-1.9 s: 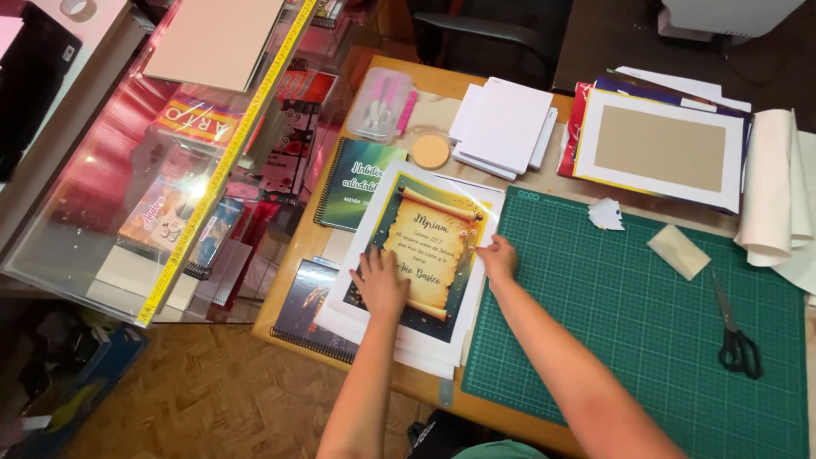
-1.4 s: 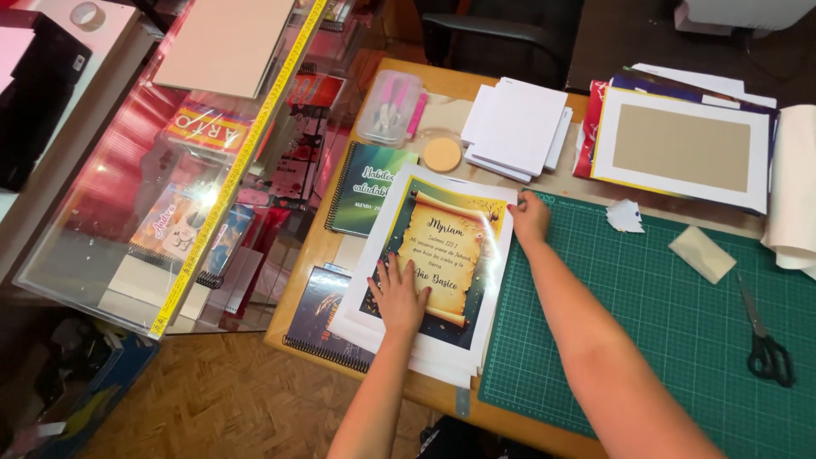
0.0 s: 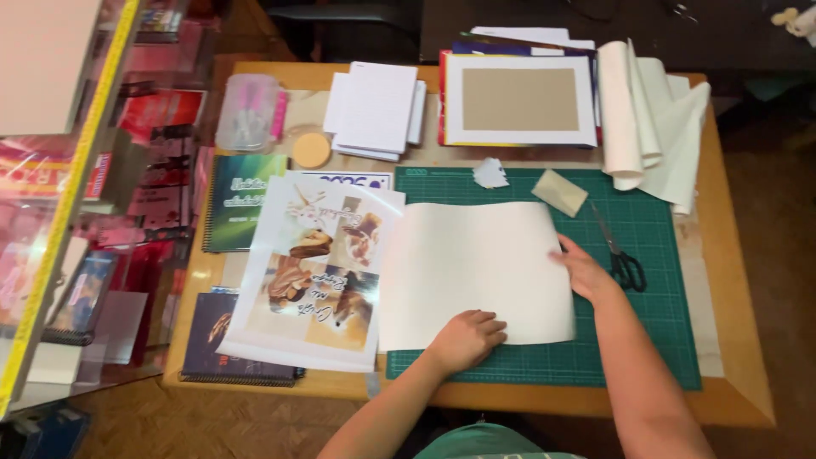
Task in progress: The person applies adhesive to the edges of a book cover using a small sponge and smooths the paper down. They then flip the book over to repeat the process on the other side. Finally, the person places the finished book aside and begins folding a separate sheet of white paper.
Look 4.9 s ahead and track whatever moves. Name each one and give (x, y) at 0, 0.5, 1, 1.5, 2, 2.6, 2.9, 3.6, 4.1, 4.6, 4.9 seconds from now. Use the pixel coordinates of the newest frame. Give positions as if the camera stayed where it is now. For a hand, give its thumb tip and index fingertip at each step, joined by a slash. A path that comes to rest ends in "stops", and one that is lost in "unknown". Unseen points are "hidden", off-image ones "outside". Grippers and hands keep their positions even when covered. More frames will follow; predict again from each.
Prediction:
printed cover sheet with white backing: (478, 274) (484, 278) (488, 278) (493, 280) (492, 279) (497, 278) (499, 282) (486, 265) (494, 260) stops
left hand: (496, 343)/(506, 337) (518, 319)/(528, 305) (437, 271)/(426, 248) (417, 242)/(401, 225) (422, 240)/(409, 212) (413, 228)/(406, 231) (421, 259)/(417, 267) (412, 268)/(413, 284) (431, 276)/(427, 281) stops
right hand: (550, 255)/(550, 233) (551, 273)/(568, 259) (537, 271)/(546, 249) (447, 302)/(449, 275) (440, 302)/(448, 272) (429, 268)/(431, 266) (433, 247)/(434, 244) (410, 291)/(414, 288) (427, 269)/(432, 274) (430, 282)/(436, 282) (430, 284)/(436, 283)

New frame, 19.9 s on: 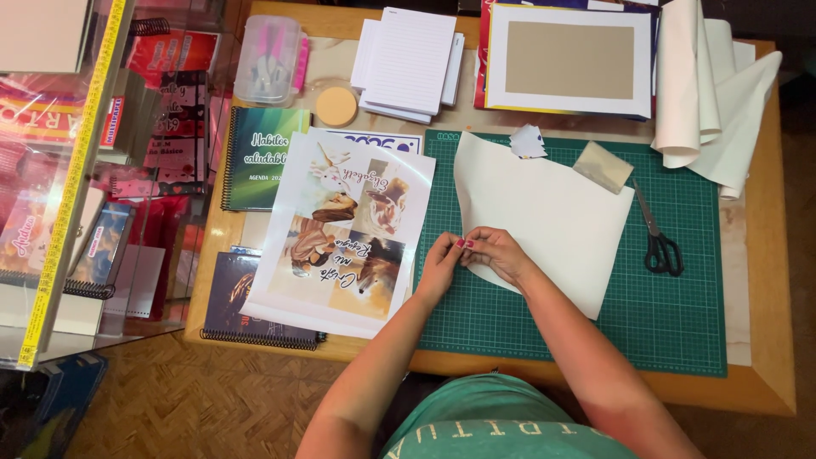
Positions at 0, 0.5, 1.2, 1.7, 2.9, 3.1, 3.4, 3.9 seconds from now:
left hand: (461, 241)/(464, 249) (463, 244)/(468, 250) (463, 245)/(466, 249) (462, 247)/(465, 251) (457, 243)/(460, 252) (451, 235)/(456, 242) (442, 260)/(443, 263) (440, 264)/(443, 247)
right hand: (465, 243)/(464, 242) (465, 243)/(465, 242) (466, 246)/(465, 244) (463, 248)/(462, 246) (465, 247)/(463, 246) (483, 233)/(483, 233) (506, 242)/(506, 240) (468, 272)/(474, 270)

